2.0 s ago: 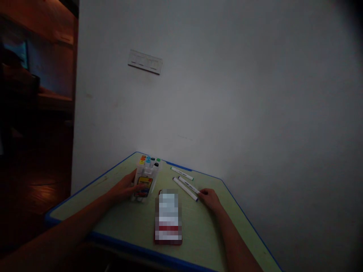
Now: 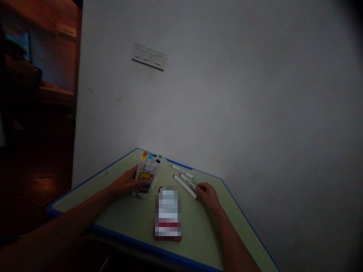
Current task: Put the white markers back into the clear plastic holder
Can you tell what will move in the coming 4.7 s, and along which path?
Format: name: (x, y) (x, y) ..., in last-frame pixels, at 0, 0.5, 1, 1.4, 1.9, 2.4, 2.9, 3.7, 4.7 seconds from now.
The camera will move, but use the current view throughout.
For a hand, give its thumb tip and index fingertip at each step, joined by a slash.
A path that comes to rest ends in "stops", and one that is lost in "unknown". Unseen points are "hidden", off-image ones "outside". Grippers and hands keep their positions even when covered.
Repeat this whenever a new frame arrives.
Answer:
clear plastic marker holder: (146, 175) (146, 175) (147, 175) (147, 175) (151, 174) (159, 170) stops
white marker with violet caps: (185, 187) (205, 179) (200, 184) (189, 185) (187, 186) (186, 180) (162, 135) (160, 153) (164, 156)
white marker with purple caps: (191, 184) (191, 184) (191, 184) (191, 184) (191, 184) (191, 184) (191, 184) (191, 184) (191, 175)
white marker with black caps: (158, 162) (158, 161) (158, 162) (158, 162) (162, 163) (171, 159) (172, 158) hidden (172, 159)
left hand: (148, 181)/(150, 170) (148, 181)/(150, 170) (147, 181)/(149, 170) (148, 181)/(149, 170) (151, 181)/(154, 168) (160, 174)/(162, 162) stops
right hand: (196, 190)/(196, 188) (216, 178)/(215, 181) (209, 179)/(208, 181) (196, 193)/(197, 194) (177, 161)/(176, 161) (186, 173)/(187, 174) (169, 133)/(174, 130) (162, 155)/(161, 156) (189, 168)/(187, 162)

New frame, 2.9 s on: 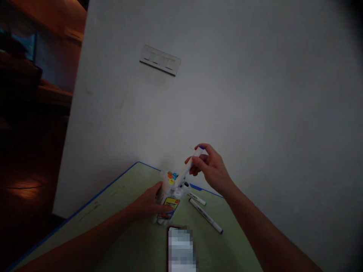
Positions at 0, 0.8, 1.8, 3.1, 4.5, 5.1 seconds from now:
white marker with violet caps: (189, 166) (176, 184) (178, 184) stops
white marker with purple caps: (205, 215) (205, 215) (206, 205) (183, 179) stops
white marker with green caps: (197, 199) (197, 199) (197, 199) (197, 199) (207, 173) (196, 163)
right hand: (192, 157)/(195, 151) (175, 183)/(173, 184) (203, 194)/(199, 184) (179, 183)/(179, 179) (207, 168)/(208, 159) (196, 157)/(200, 146)

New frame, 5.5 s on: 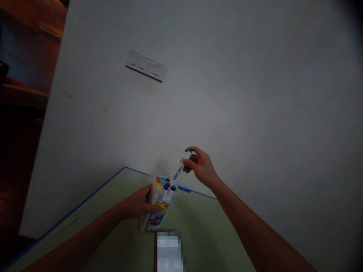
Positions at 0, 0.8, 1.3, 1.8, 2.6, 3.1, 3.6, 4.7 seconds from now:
white marker with green caps: (181, 167) (170, 183) (171, 182) (171, 182) hidden hidden hidden hidden
white marker with black caps: (173, 189) (173, 189) (172, 189) (173, 189) (177, 183) (192, 163) (184, 197) (174, 207)
right hand: (182, 161)/(185, 153) (170, 182)/(169, 188) (171, 188)/(172, 189) (172, 188)/(174, 192) (180, 168)/(182, 177) (210, 147)/(208, 155) (191, 194)/(189, 197) (178, 179)/(175, 173)

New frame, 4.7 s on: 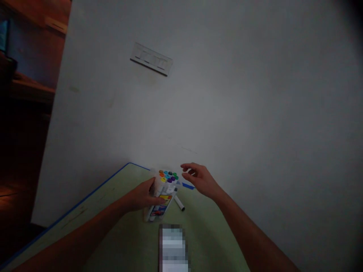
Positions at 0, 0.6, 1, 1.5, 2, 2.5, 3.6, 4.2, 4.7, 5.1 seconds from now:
clear plastic marker holder: (162, 196) (160, 196) (160, 196) (160, 197) (161, 196) (161, 196) (162, 197) (162, 196) (165, 191) (167, 187)
pair of dark-capped white markers: (173, 175) (171, 174) (172, 174) (172, 174) (175, 167) (176, 166) (204, 169) (188, 202) (181, 203) (175, 210)
bunch of white markers: hidden hidden hidden hidden hidden hidden hidden (165, 176) (173, 182) (180, 186)
right hand: (183, 175)/(180, 169) (172, 180)/(169, 177) (173, 180)/(170, 178) (173, 179)/(170, 176) (178, 168)/(175, 164) (179, 165)/(175, 160) (217, 163)/(219, 162) (198, 206)/(198, 209) (182, 196)/(183, 194) (186, 180)/(178, 183)

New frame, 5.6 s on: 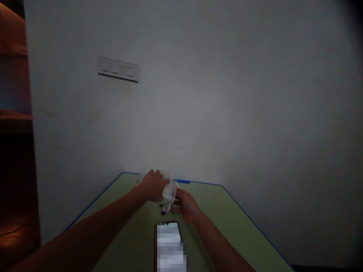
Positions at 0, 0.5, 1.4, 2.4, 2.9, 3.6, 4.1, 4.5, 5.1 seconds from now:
clear plastic marker holder: (162, 187) (169, 184) (162, 179) (147, 190) (143, 185) (148, 192) stops
bunch of white markers: (172, 193) (182, 195) (183, 194) (182, 202) (181, 207) (180, 206) (184, 206) stops
white marker with pale caps: hidden hidden hidden hidden hidden hidden hidden (156, 181) (193, 178)
left hand: (161, 196)/(167, 185) (172, 192)/(177, 183) (166, 189)/(175, 179) (142, 201)/(148, 184) (143, 193)/(142, 176) (151, 191)/(149, 179) stops
right hand: (173, 191)/(169, 190) (182, 188)/(174, 191) (188, 192)/(188, 191) (193, 196)/(194, 197) (194, 195)/(194, 199) (192, 197)/(194, 203) (166, 175)/(159, 171) (159, 187)/(156, 187) (201, 174)/(203, 174)

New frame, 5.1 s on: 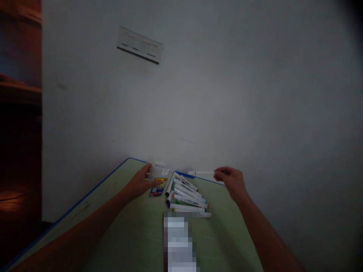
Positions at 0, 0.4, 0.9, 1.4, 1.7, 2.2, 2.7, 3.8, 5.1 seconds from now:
clear plastic marker holder: (159, 180) (160, 179) (160, 178) (161, 179) (161, 179) (155, 178) (151, 174) (155, 175) (155, 175)
bunch of white markers: (189, 199) (189, 199) (186, 198) (192, 202) (193, 203) (194, 206) stops
white marker with pale caps: (204, 173) (199, 191) hidden hidden hidden hidden hidden hidden hidden
white marker with brown caps: (187, 183) (187, 183) (187, 183) (187, 183) (187, 183) (186, 179) (190, 178) (207, 187) (205, 185)
left hand: (162, 181)/(159, 169) (163, 181)/(160, 169) (165, 180)/(160, 168) (165, 181)/(161, 168) (164, 181)/(160, 168) (160, 178)/(156, 167) (156, 175)/(151, 165) (158, 174)/(153, 164) (159, 176)/(155, 166)
right hand: (214, 170)/(215, 170) (210, 196)/(210, 197) (192, 206)/(191, 192) (201, 206)/(199, 203) (203, 196)/(200, 192) (187, 185)/(186, 184) (189, 181)/(190, 182) (207, 181)/(210, 184) (206, 187)/(209, 187)

